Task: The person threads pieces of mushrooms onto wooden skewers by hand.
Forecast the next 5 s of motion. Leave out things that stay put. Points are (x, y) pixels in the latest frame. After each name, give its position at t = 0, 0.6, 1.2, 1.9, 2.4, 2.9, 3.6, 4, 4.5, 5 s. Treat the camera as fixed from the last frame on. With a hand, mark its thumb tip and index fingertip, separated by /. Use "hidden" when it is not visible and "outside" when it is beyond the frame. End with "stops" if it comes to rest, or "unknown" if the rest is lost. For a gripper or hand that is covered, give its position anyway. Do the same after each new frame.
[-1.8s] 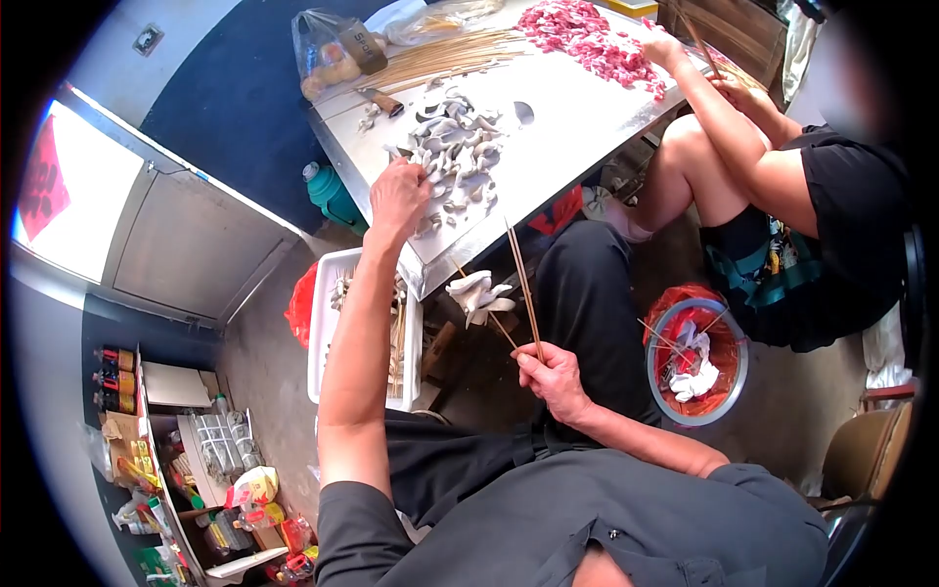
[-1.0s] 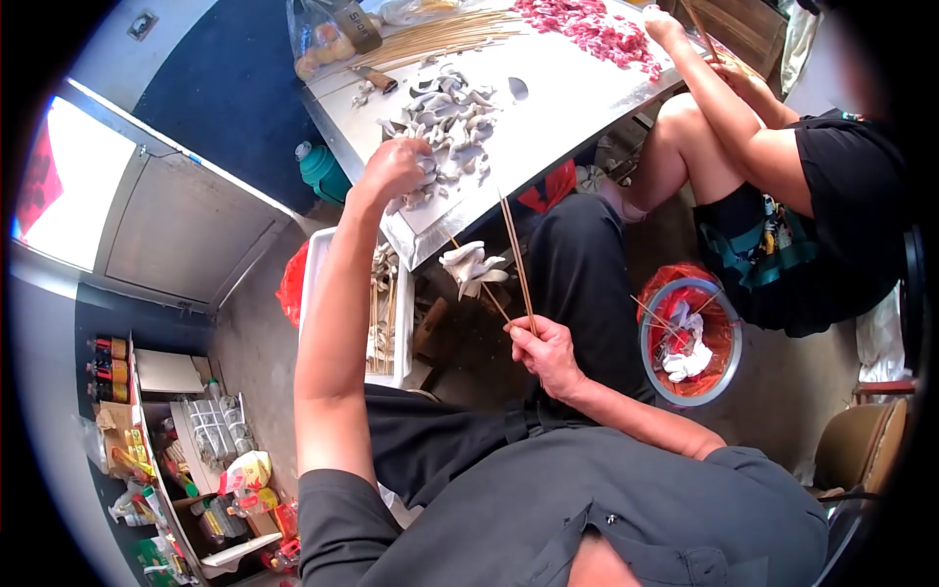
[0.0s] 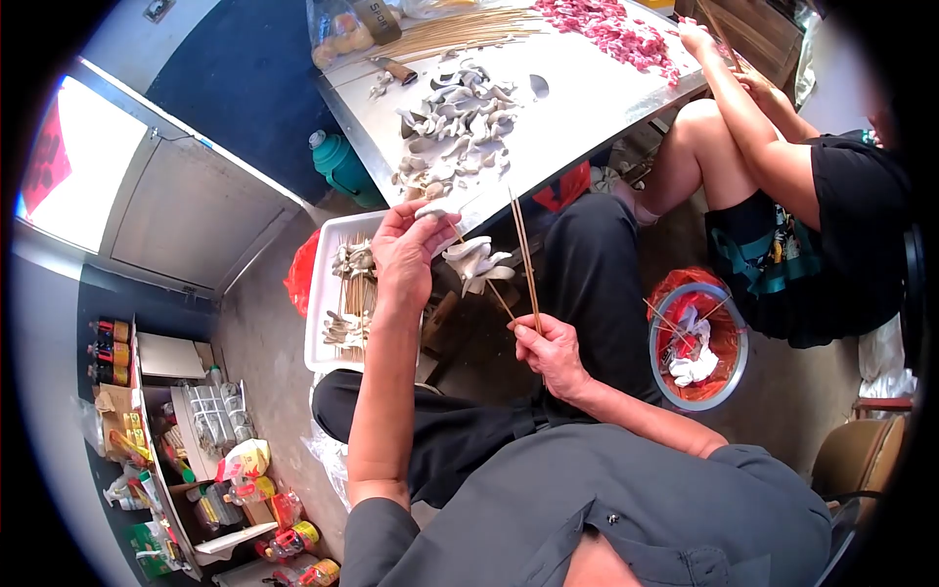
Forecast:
wooden skewer loaded with mushrooms: (480, 267) (484, 271) (486, 276) (492, 279) (496, 275) (494, 279) (489, 287) (493, 284) (492, 280) (493, 277)
pale oyster mushroom piece: (434, 211) (446, 228) (474, 250) (486, 263) (490, 259) (487, 263) (480, 272) (485, 270) hidden hidden
white oyster mushroom piece: hidden hidden hidden hidden (461, 131) (451, 177) (468, 224) (481, 239) (488, 257) (489, 254)
left hand: (432, 215)/(427, 203) (443, 226)/(438, 219) (467, 248)/(463, 248) (445, 150)/(443, 149) (467, 140)/(461, 141) (441, 174)/(443, 170) (454, 223)/(460, 224) (470, 234)/(465, 220) (419, 175)/(422, 175) (407, 124)/(404, 125)

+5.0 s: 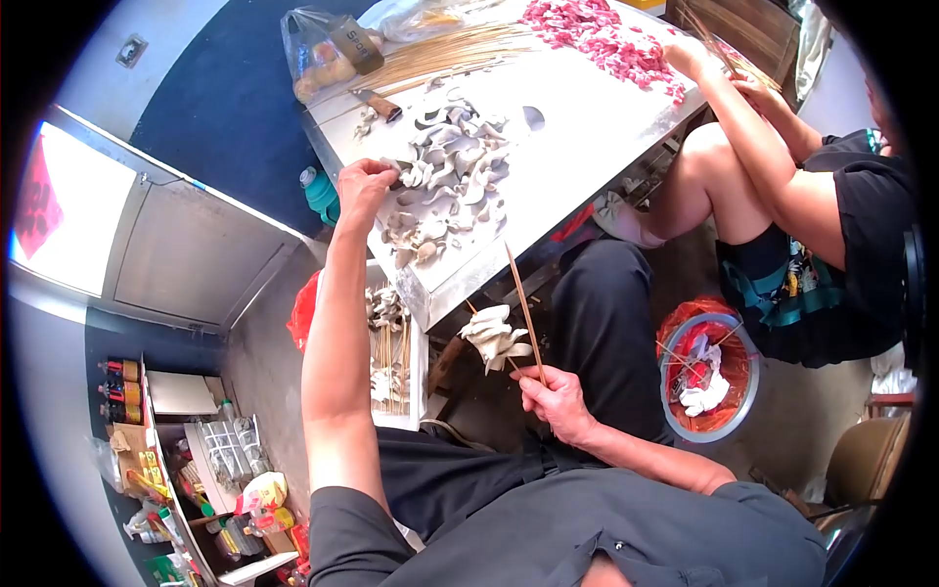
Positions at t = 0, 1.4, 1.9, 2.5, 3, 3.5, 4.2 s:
wooden skewer loaded with mushrooms: (494, 339) (480, 359) (487, 368) (458, 371) (422, 386) (371, 389) (367, 398)
bare wooden skewer: (525, 311) (509, 329) (512, 332) (482, 328) (428, 374) (449, 377) (441, 401)
white oyster mushroom piece: (489, 316) (470, 335) hidden hidden hidden hidden hidden
small gray mushroom piece: (399, 167) (436, 327) (467, 344) (435, 350) hidden hidden hidden
left hand: (393, 173)/(390, 173) (428, 318)/(427, 316) (464, 348)/(454, 330) (434, 357)/(418, 342) (413, 381)/(415, 364) (371, 393)/(363, 372) (366, 396)/(361, 382)
right hand: (524, 380)/(513, 378) (511, 400)/(500, 396) (514, 401)/(503, 398) (498, 401)/(486, 399) (474, 421)/(468, 406) (496, 411)/(494, 414) (492, 430)/(488, 422)

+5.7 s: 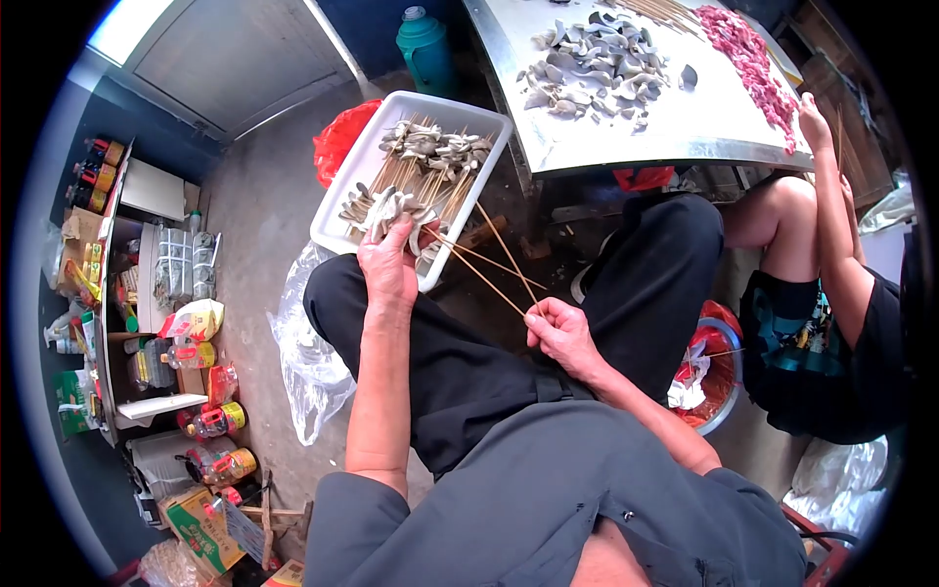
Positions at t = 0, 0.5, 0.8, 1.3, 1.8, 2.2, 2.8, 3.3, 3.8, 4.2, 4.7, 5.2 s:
wooden skewer loaded with mushrooms: (403, 220) (421, 217) (438, 221) (441, 225) (447, 223) (445, 234) (469, 250) (471, 249) (475, 252) (496, 270) (490, 260) (374, 126)
bare wooden skewer: hidden (512, 253) (520, 242) (513, 248) (531, 236) (510, 246) (519, 252) (522, 241) (486, 262) (483, 219) (493, 209) (483, 241)
left hand: (405, 219)/(402, 200) (429, 221)/(428, 202) (445, 222)/(444, 206) (428, 210)/(439, 203) (436, 213)/(440, 205) (422, 212)/(423, 210) (450, 228)/(450, 224) (451, 227)/(450, 223) (449, 229)/(448, 225) (473, 248)/(474, 243) (477, 243)/(471, 227) (376, 103)/(379, 98)

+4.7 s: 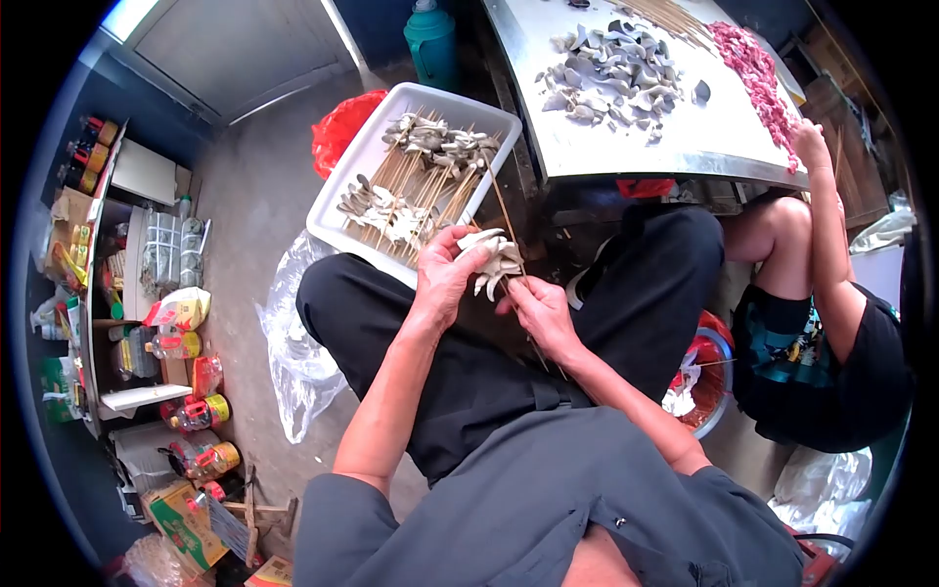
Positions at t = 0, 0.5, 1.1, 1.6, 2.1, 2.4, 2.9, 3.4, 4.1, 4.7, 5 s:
wooden skewer loaded with mushrooms: (494, 261) (381, 116) (399, 124) (406, 131) (397, 129) (397, 129) (397, 129) (397, 129) (397, 129) hidden hidden
bare wooden skewer: (503, 210) (489, 242) (484, 235) (488, 233) (521, 212) hidden hidden hidden hidden hidden hidden
bunch of wooden skewers: hidden hidden hidden hidden hidden hidden outside outside outside (460, 131) (400, 179)
left hand: (486, 244)/(480, 227) (386, 92)/(389, 87) (414, 142)/(412, 116) (411, 147)/(411, 120) (457, 168)/(459, 162) (478, 179)/(480, 174) (487, 174)/(488, 165) (496, 175)/(495, 168) (493, 175)/(494, 164) (570, 154)/(547, 99) (448, 167)/(491, 199)
right hand: (512, 284)/(504, 302) (506, 296)/(498, 311) (498, 283)/(487, 302) (503, 282)/(493, 301) (548, 260)/(539, 273) (644, 118)/(642, 123) outside (636, 1)/(637, 1) outside (569, 167)/(564, 147) (514, 237)/(505, 216)

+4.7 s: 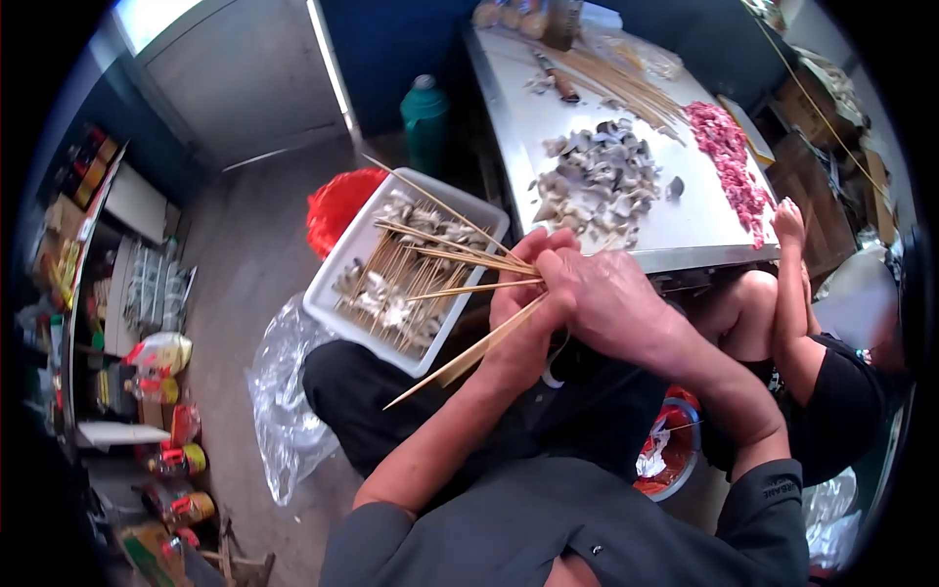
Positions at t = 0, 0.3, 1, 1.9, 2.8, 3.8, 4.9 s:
bunch of wooden skewers: (477, 269) (414, 293) (451, 294) (510, 289) (569, 275) (622, 278) (604, 290)
dark-capped mushroom piece: hidden hidden hidden hidden hidden (577, 166) (557, 207)
left hand: (568, 302)/(546, 230) (454, 281)/(490, 314) (443, 274)/(474, 314) (545, 327)/(557, 338) (536, 247)/(542, 257) (572, 144)/(567, 152) (548, 195)/(542, 198)
right hand: (560, 293)/(557, 275) (508, 346)/(501, 327) (567, 335)/(542, 348) (529, 374)/(520, 393) (572, 334)/(565, 343) (600, 329)/(595, 334) (582, 339)/(578, 345)

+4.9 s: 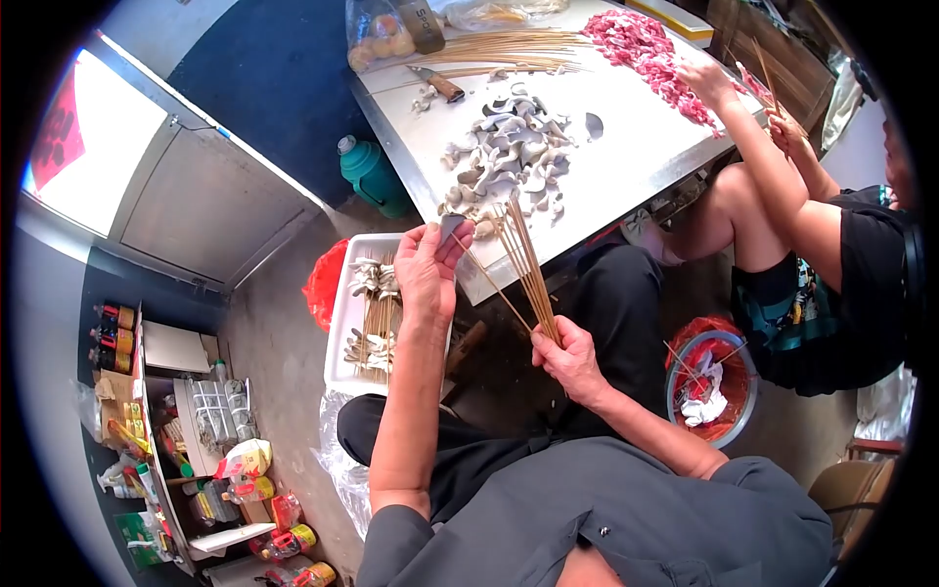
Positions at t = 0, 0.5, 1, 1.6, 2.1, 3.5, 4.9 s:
bunch of wooden skewers: (533, 282) (552, 272) (570, 269) (552, 274) (544, 279) hidden (564, 278)
dark-capped mushroom piece: (452, 227) (507, 258) (523, 261) (501, 270) (495, 277) hidden (516, 273)
small pale mushroom piece: hidden hidden (474, 165) (473, 205) (467, 209) hidden (509, 265)
small pale mushroom piece: hidden hidden hidden hidden hidden (482, 185) (502, 262)
left hand: (435, 224)/(435, 226) (491, 243)/(487, 247) (484, 176)/(476, 174) (462, 210)/(462, 203) (457, 217)/(452, 211) (495, 215)/(486, 208) (463, 215)/(469, 208)
right hand: (536, 335)/(537, 341) (542, 325)/(543, 331) (557, 318)/(558, 324) (546, 331)/(547, 334) (543, 337)/(544, 343) unknown

